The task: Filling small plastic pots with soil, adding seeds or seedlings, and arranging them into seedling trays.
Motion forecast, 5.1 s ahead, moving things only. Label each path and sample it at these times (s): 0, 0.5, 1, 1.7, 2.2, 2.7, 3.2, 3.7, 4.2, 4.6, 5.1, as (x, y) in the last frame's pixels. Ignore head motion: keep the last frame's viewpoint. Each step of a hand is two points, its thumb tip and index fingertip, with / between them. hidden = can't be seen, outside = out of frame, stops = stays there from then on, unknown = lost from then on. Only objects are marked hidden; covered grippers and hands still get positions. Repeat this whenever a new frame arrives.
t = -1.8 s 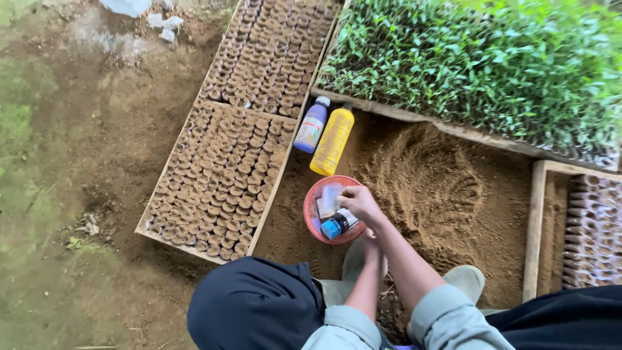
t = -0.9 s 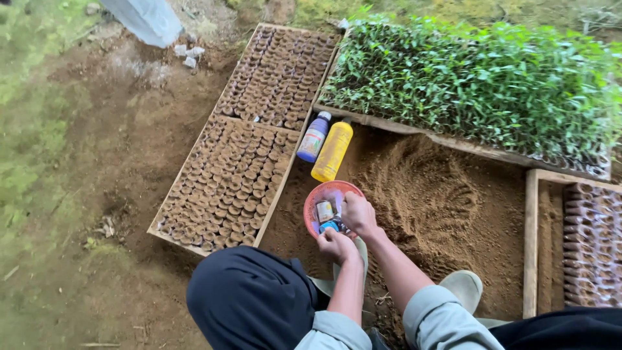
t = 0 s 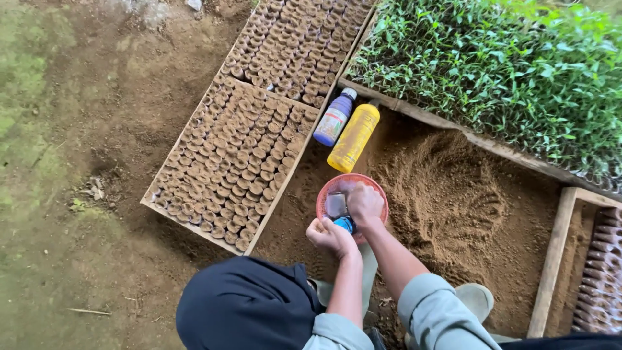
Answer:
small clear plastic seedling bag: hidden hidden (368, 208) (407, 230) (417, 233) (428, 236) (431, 240) (424, 234) (435, 234) stops
left hand: (325, 220)/(319, 222) (329, 217)/(322, 217) (373, 212)/(356, 203) (407, 233)/(406, 228) (411, 232)/(411, 231) (417, 229)/(418, 233) (425, 231)/(421, 237) (413, 224)/(411, 232) (414, 228)/(407, 223) (435, 252)/(439, 226) (429, 241)/(429, 236)
right hand: (353, 191)/(355, 195) (358, 194)/(356, 196) (376, 215)/(373, 216) (413, 240)/(411, 239) (427, 249)/(428, 238) (438, 246)/(436, 245) (455, 228)/(442, 240) (430, 245)/(429, 245) (439, 240)/(440, 244) (440, 243)/(438, 244) (436, 243)/(434, 244)

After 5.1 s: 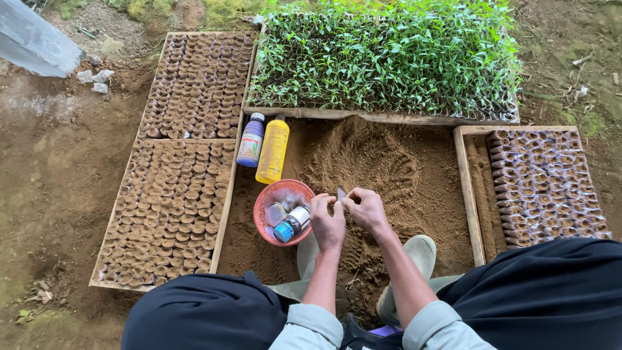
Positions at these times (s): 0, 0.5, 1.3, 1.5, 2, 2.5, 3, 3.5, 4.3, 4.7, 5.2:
small clear plastic seedling bag: (341, 195) (339, 197) (351, 199) (353, 197) (356, 203) (358, 210) (357, 204) (343, 193) (347, 190) (352, 193) (357, 196)
left hand: (338, 204)/(336, 200) (334, 204)/(334, 204) (345, 206)/(346, 205) (354, 209)/(355, 209) (334, 203)/(340, 211) (346, 200)/(348, 207) (353, 198)/(349, 204) (335, 186)/(338, 192) (336, 183)/(339, 188) (342, 185)/(341, 191) (346, 193)/(347, 197)
right hand: (344, 203)/(343, 205) (343, 204)/(343, 206) (353, 207)/(354, 211) (358, 205)/(358, 206) (363, 207)/(362, 205) (366, 214)/(363, 209) (363, 206)/(361, 201) (382, 161)/(394, 148) (374, 189)/(373, 189) (361, 194)/(363, 191) (365, 196)/(365, 197)

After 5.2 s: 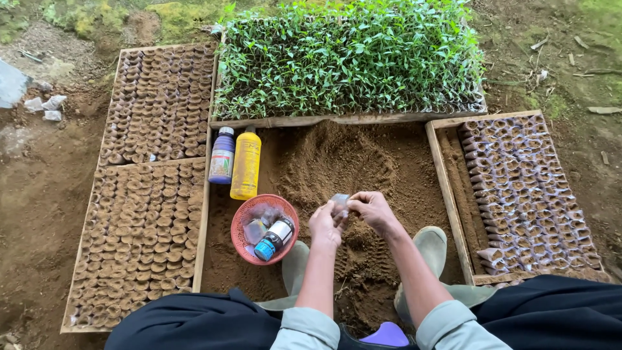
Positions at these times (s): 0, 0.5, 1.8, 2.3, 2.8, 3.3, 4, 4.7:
left hand: (329, 201)/(330, 204) (352, 208)/(352, 202) (341, 212)/(342, 214) (337, 209)/(339, 209) (343, 206)/(344, 206) (342, 207)/(343, 208) (346, 205)/(346, 207) (347, 203)/(349, 204)
right hand: (347, 204)/(347, 204) (350, 204)/(348, 204) (353, 211)/(352, 211) (348, 211)/(347, 210) (346, 211)/(348, 213) (352, 206)/(352, 206) (356, 196)/(353, 193) (352, 197)/(351, 191)

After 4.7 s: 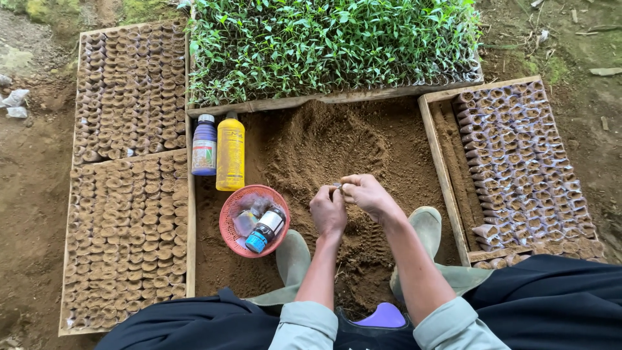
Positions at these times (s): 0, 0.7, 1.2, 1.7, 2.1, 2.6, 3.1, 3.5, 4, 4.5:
left hand: (340, 192)/(342, 192) (334, 188)/(334, 192) (325, 189)/(334, 186) (325, 188)/(333, 181) (331, 183)/(338, 177) (332, 185)/(337, 178) (331, 187)/(338, 182) (326, 187)/(337, 185) (323, 184)/(332, 180) (324, 184)/(331, 178)
right hand: (344, 186)/(342, 179) (348, 189)/(347, 182) (359, 187)/(359, 187) (355, 211)/(355, 206) (356, 186)/(352, 180) (344, 191)/(336, 181) (343, 205)/(342, 201) (352, 232)/(354, 210) (354, 191)/(353, 184) (334, 185)/(327, 177)

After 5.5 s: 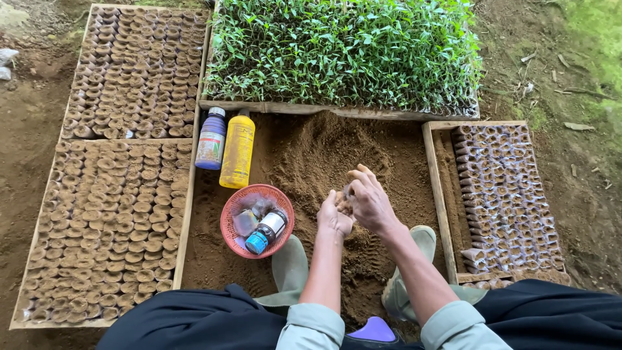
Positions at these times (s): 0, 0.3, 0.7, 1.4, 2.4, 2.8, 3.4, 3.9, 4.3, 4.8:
small clear plastic seedling bag: (343, 202) (348, 193) (348, 191) (340, 191) (353, 192) (376, 204) (471, 240) (455, 252) (459, 240) (459, 240)
left hand: (331, 188)/(341, 190) (335, 185)/(343, 183) (337, 182)/(344, 177) (327, 184)/(334, 179) (337, 184)/(347, 182) (365, 191)/(371, 195) (439, 224)/(432, 225) (460, 233)/(453, 245) (452, 216)/(449, 219) (351, 216)/(352, 220)
right hand: (349, 198)/(353, 194) (356, 192)/(356, 186) (344, 188)/(345, 181) (355, 224)/(356, 220) (348, 189)/(351, 178) (381, 196)/(378, 191) (470, 238)/(470, 234) (457, 248)/(456, 248) (484, 242)/(485, 243) (371, 202)/(374, 204)

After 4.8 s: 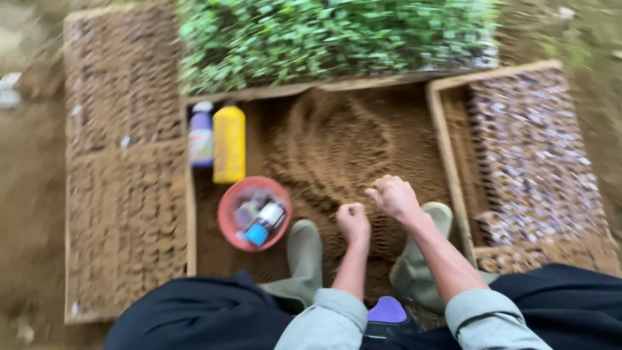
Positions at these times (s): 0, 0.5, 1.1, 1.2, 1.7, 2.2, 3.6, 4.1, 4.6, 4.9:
small clear plastic seedling bag: hidden hidden (235, 197) (241, 195) (308, 177) (333, 178) (344, 183) (330, 180) (327, 173) (332, 171)
left hand: (357, 206)/(358, 210) (325, 201)/(321, 205) (306, 197)/(307, 201) (310, 196)/(312, 201) (287, 190)/(295, 186) (327, 177)/(329, 181) (343, 181)/(344, 185) (331, 184)/(331, 185) (325, 176)/(326, 176) (330, 175)/(332, 176)
right hand: (372, 193)/(377, 194) (263, 202)/(263, 203) (231, 200)/(232, 201) (244, 192)/(243, 192) (318, 173)/(317, 179) (344, 166)/(344, 178) (347, 183)/(345, 188) (344, 176)/(346, 181) (345, 203)/(343, 201) (347, 178)/(347, 174)

